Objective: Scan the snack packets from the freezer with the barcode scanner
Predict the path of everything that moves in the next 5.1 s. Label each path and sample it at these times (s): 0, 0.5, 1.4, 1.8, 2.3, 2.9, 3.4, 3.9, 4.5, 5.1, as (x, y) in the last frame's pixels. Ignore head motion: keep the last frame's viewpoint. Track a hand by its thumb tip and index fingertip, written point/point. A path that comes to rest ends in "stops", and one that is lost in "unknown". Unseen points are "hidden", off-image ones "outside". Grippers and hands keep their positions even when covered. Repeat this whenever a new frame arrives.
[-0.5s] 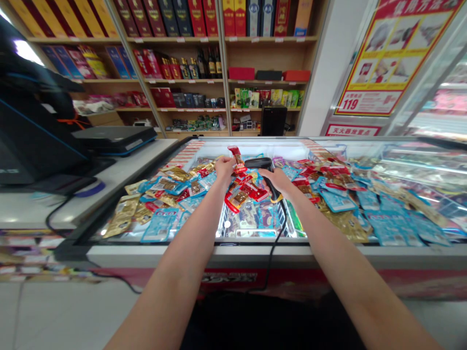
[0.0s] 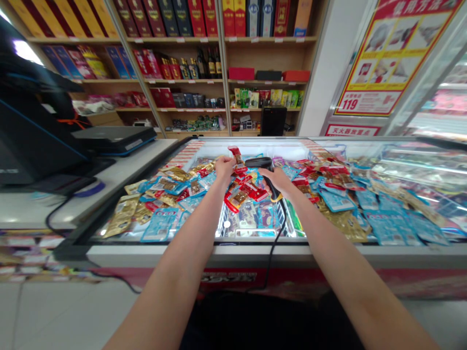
black and yellow barcode scanner: (265, 172) (292, 160) (314, 156) (267, 162) (263, 172) (262, 173) (262, 174) (262, 174) (262, 174) (266, 172)
red snack packet: (237, 158) (257, 162) hidden hidden hidden hidden hidden hidden hidden hidden
blue snack packet: hidden hidden hidden hidden (210, 186) (230, 164) (230, 164) (231, 164) (231, 164) (238, 166)
left hand: (237, 160)/(231, 161) (258, 164)/(253, 161) (266, 168)/(270, 164) (223, 170)/(226, 168) (223, 173)/(215, 170) (235, 162)/(226, 162) (235, 161)/(227, 162) (235, 161)/(227, 161) (235, 161)/(228, 161) (241, 163)/(235, 163)
right hand: (256, 171)/(264, 178) (285, 157)/(290, 164) (307, 150)/(311, 158) (260, 160)/(265, 168) (256, 169)/(261, 176) (253, 171)/(261, 179) (254, 173)/(262, 181) (253, 173)/(262, 181) (253, 173)/(261, 181) (259, 170)/(265, 177)

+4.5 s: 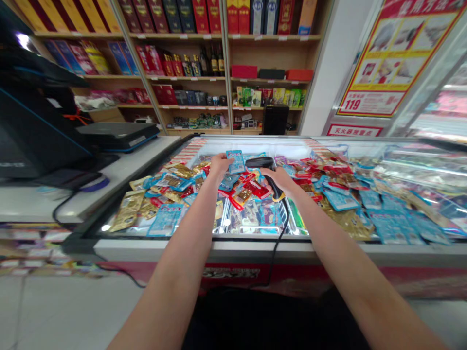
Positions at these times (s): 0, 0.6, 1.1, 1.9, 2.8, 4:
black and yellow barcode scanner: (266, 172) (270, 170) (309, 159) hidden hidden (263, 164)
blue snack packet: (235, 161) (242, 164) (274, 164) (300, 173) stops
blue snack packet: (229, 182) (229, 182) (229, 182) (229, 182) (226, 182) (246, 163)
left hand: (239, 159)/(232, 159) (244, 161)/(239, 161) (272, 168)/(273, 164) (265, 169)/(267, 162) (229, 185)/(225, 178) (239, 163)/(235, 161)
right hand: (257, 170)/(266, 179) (263, 168)/(269, 175) (301, 157)/(303, 164) unknown

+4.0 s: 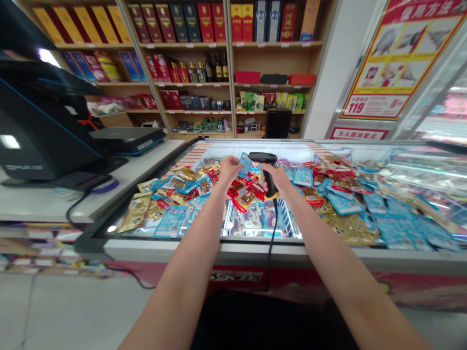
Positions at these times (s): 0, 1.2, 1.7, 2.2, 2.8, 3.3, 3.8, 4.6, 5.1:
black and yellow barcode scanner: (266, 167) (266, 169) (266, 170) (276, 168) (325, 161) (333, 162) (312, 161) (273, 168) (270, 168)
blue snack packet: (250, 166) (246, 165) (246, 166) (252, 166) (296, 164) (309, 176) stops
red snack packet: (258, 191) (258, 191) (258, 191) (258, 191) (258, 191) (258, 191) (251, 183) (242, 173) (238, 160)
left hand: (243, 166)/(239, 164) (242, 165)/(236, 163) (244, 165)/(236, 163) (253, 165)/(243, 165) (290, 167)/(284, 161) (295, 175)/(300, 170) (279, 200)/(274, 181) (250, 182)/(239, 156) (241, 166)/(233, 152)
right hand: (260, 163)/(264, 170) (258, 166)/(262, 172) (258, 166)/(263, 173) (269, 166)/(273, 172) (317, 158)/(321, 167) (325, 156)/(329, 166) (306, 160)/(310, 167) (266, 166)/(272, 173) (261, 168)/(269, 176)

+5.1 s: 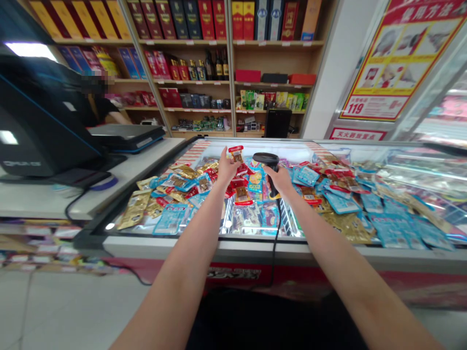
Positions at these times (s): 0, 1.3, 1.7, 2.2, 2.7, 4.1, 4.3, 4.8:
black and yellow barcode scanner: (269, 167) (269, 170) (270, 169) (282, 170) (340, 164) (281, 165) (270, 169) (275, 168)
red snack packet: (237, 158) (247, 163) (248, 163) (267, 165) (308, 160) hidden hidden hidden
red snack packet: hidden hidden hidden hidden hidden (240, 179) (242, 178) (249, 167)
left hand: (240, 165)/(232, 151) (248, 168)/(242, 167) (249, 168)/(244, 167) (263, 170)/(261, 170) (302, 164)/(303, 163) (242, 171)/(237, 167) (245, 172)/(237, 170) (246, 170)/(246, 166)
right hand: (260, 167)/(268, 175) (259, 168)/(268, 178) (262, 169)/(269, 177) (274, 168)/(281, 177) (333, 157)/(332, 170) (274, 164)/(279, 172) (263, 167)/(269, 173) (268, 165)/(273, 173)

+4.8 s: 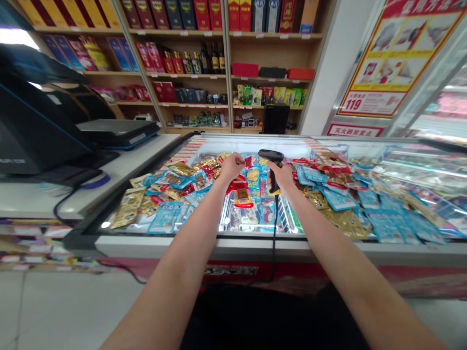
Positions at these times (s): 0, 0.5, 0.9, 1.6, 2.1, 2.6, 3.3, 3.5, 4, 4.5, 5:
black and yellow barcode scanner: (272, 164) (271, 165) (265, 170) (264, 172) (264, 172) (267, 171) (313, 169) (330, 169) (326, 172) (272, 171) (271, 169)
red snack packet: (246, 164) (238, 154) (237, 154) (237, 154) (237, 154) (239, 157) (285, 167) (302, 162) hidden hidden hidden
red snack packet: (242, 195) (242, 195) (242, 195) (242, 195) (242, 195) (242, 195) (242, 195) (242, 195) (242, 195) (241, 199) (247, 178)
left hand: (243, 167)/(243, 163) (241, 155)/(235, 153) (241, 155)/(231, 155) (240, 157)/(231, 155) (241, 157)/(231, 155) (244, 158)/(234, 156) (291, 166)/(278, 160) (307, 166)/(297, 155) (287, 182)/(287, 171) (248, 205)/(247, 178) (247, 182)/(248, 164)
right hand: (265, 162)/(271, 170) (262, 163)/(270, 169) (257, 170)/(265, 178) (255, 173)/(265, 180) (255, 173)/(265, 181) (258, 172)/(267, 179) (304, 166)/(311, 176) (321, 166)/(328, 175) (317, 169)/(323, 178) (264, 170)/(271, 177) (264, 168)/(270, 175)

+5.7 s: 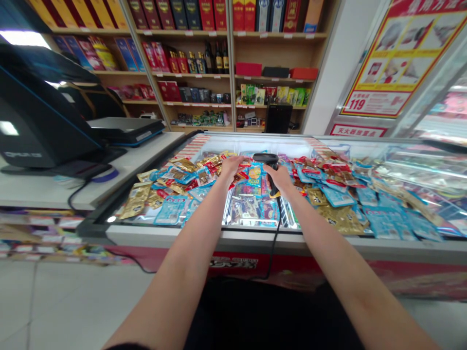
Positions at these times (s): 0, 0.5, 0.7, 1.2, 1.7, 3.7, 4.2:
black and yellow barcode scanner: (269, 167) (268, 169) (266, 170) (265, 171) (266, 171) (272, 171) (305, 169)
red snack packet: (244, 167) (240, 155) (237, 156) (237, 155) (237, 154) (246, 157) (285, 162)
left hand: (246, 158)/(243, 158) (243, 159)/(236, 156) (241, 158)/(233, 158) (241, 157)/(233, 156) (241, 157)/(232, 157) (246, 161)/(240, 160) (283, 162)/(274, 164)
right hand: (262, 166)/(268, 173) (260, 169)/(266, 175) (258, 171)/(265, 177) (259, 173)/(266, 181) (259, 174)/(266, 183) (262, 170)/(271, 177) (296, 167)/(302, 176)

